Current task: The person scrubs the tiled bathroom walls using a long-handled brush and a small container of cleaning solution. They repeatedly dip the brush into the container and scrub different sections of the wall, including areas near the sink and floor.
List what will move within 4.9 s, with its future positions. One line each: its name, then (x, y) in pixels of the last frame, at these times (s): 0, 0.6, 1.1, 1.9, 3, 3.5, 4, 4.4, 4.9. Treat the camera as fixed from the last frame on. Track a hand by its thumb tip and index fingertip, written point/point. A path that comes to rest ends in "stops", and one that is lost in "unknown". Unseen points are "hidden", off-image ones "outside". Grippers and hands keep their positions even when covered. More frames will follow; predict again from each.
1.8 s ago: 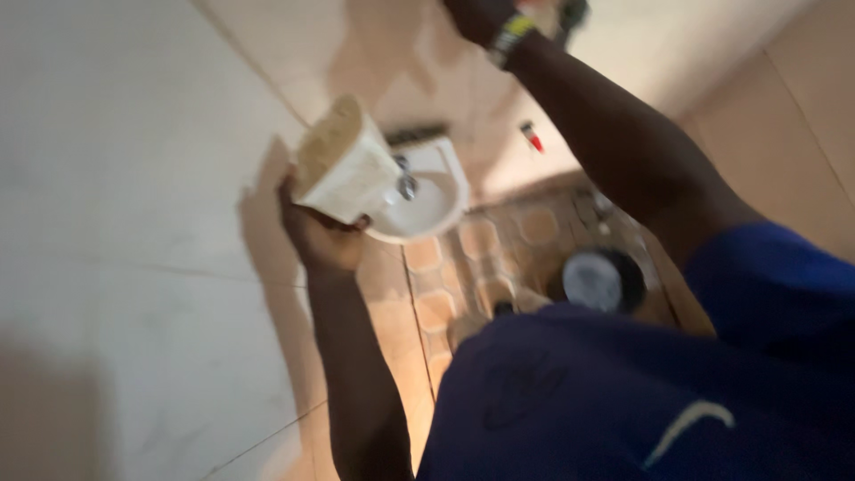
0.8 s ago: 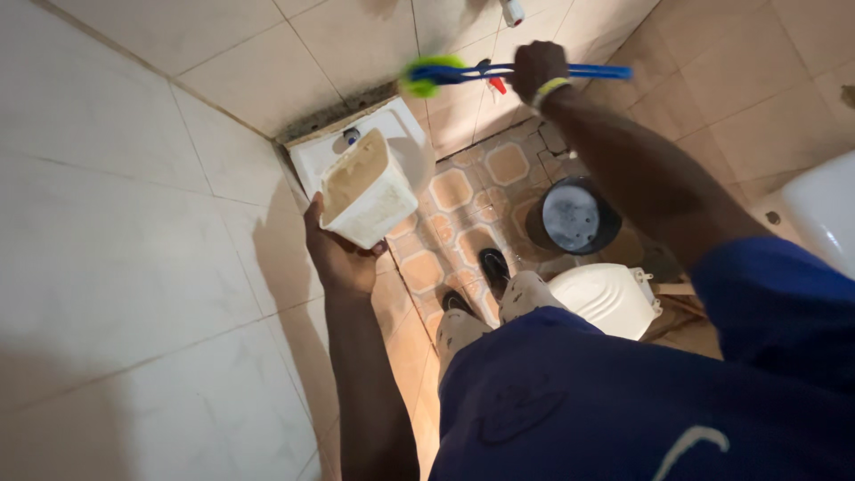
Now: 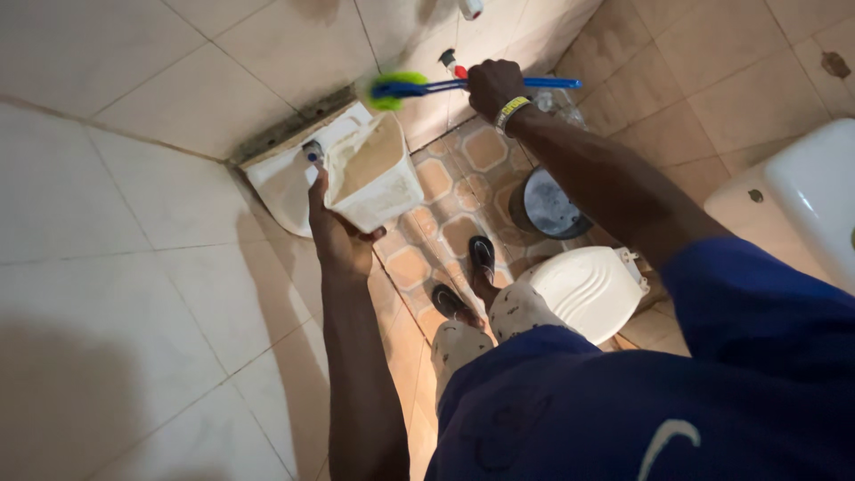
white plastic container: (374, 174) (389, 183) (403, 189) (426, 196) (449, 188) (449, 191) (448, 190) (455, 195) (471, 191)
blue long-handled brush with green bristles: (464, 86) (481, 86) (467, 105) (472, 128) (518, 114) (482, 134) (471, 135) (534, 119) (491, 151)
left hand: (318, 175)/(349, 165) (341, 181)/(368, 178) (358, 186)/(385, 188) (387, 191)/(407, 192) (419, 185)/(434, 187) (419, 187)/(432, 189) (420, 187)/(434, 189) (426, 192)/(440, 195) (448, 183)/(457, 188)
right hand: (472, 83)/(478, 85) (484, 90)/(490, 90) (471, 107)/(476, 110) (477, 133)/(482, 133) (519, 119)/(524, 117) (486, 134)/(489, 129) (480, 136)/(483, 133) (540, 131)/(544, 125) (501, 164)/(505, 163)

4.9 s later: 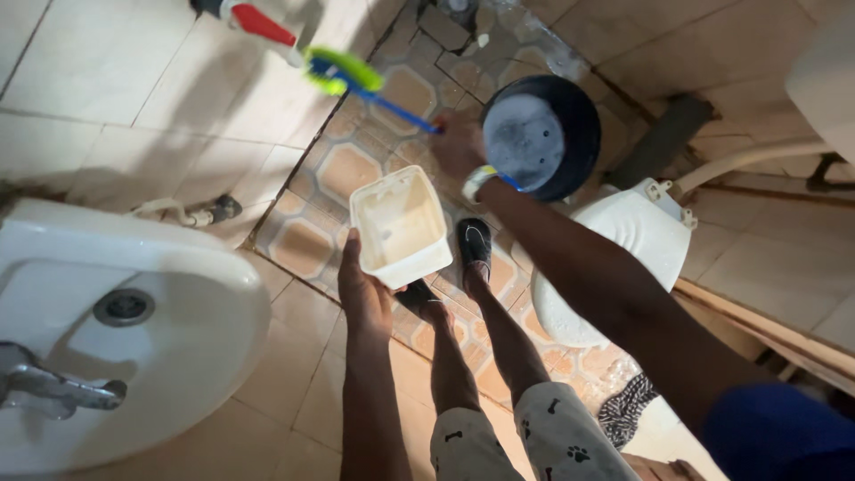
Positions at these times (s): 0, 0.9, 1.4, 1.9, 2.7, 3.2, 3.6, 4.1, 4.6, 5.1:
white plastic container: (399, 226) (516, 149) (526, 126) (520, 128) (534, 150) (508, 156) (479, 138) (460, 135) (452, 149) (440, 173)
blue long-handled brush with green bristles: (407, 118) (589, 126) (611, 129) (608, 132) (593, 130) (596, 147) (590, 154) (547, 224) (544, 210) (513, 126)
black bucket: (538, 138) (538, 138) (538, 138) (538, 138) (538, 138) (532, 143) (528, 143) (504, 174) stops
left hand: (351, 236)/(375, 225) (523, 159)/(494, 154) (536, 153)/(508, 123) (509, 149)/(506, 129) (508, 157)/(512, 154) (479, 166)/(484, 157) (450, 153)/(453, 148) (429, 149)/(431, 146) (424, 167)/(428, 155) (417, 192)/(421, 177)
right hand: (430, 133)/(436, 128) (594, 149)/(596, 152) (604, 146)/(606, 155) (595, 153)/(603, 161) (577, 154)/(586, 157) (573, 166)/(590, 164) (572, 170)/(586, 169) (505, 231)/(512, 241) (512, 215)/(516, 234) (519, 150)/(525, 142)

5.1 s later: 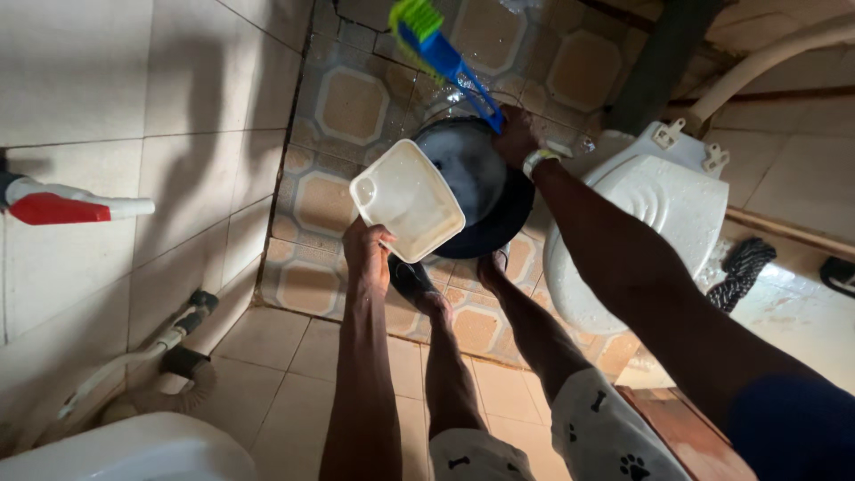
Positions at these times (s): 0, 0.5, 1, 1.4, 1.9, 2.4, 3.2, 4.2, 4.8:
white plastic container: (406, 200) (388, 199) (343, 239) (320, 253) (333, 232) (340, 219) (355, 180) (394, 125) (412, 153)
blue long-handled brush with green bristles: (481, 102) (423, 104) (312, 159) (312, 160) (460, 137) (399, 155) (411, 127) (498, 145) (495, 173)
black bucket: (468, 187) (442, 200) (403, 235) (392, 225) (382, 227) (350, 224) stops
left hand: (388, 232)/(387, 212) (368, 237)/(367, 217) (327, 270)/(328, 257) (308, 292)/(306, 281) (315, 271)/(313, 252) (322, 258)/(321, 237) (336, 222)/(334, 203) (377, 159)/(373, 149) (385, 178)/(389, 165)
right hand: (495, 127)/(500, 115) (429, 127)/(430, 115) (349, 196)/(350, 193) (333, 194)/(328, 189) (439, 183)/(436, 157) (416, 191)/(413, 181) (429, 162)/(429, 158) (499, 167)/(505, 167) (503, 167)/(490, 170)

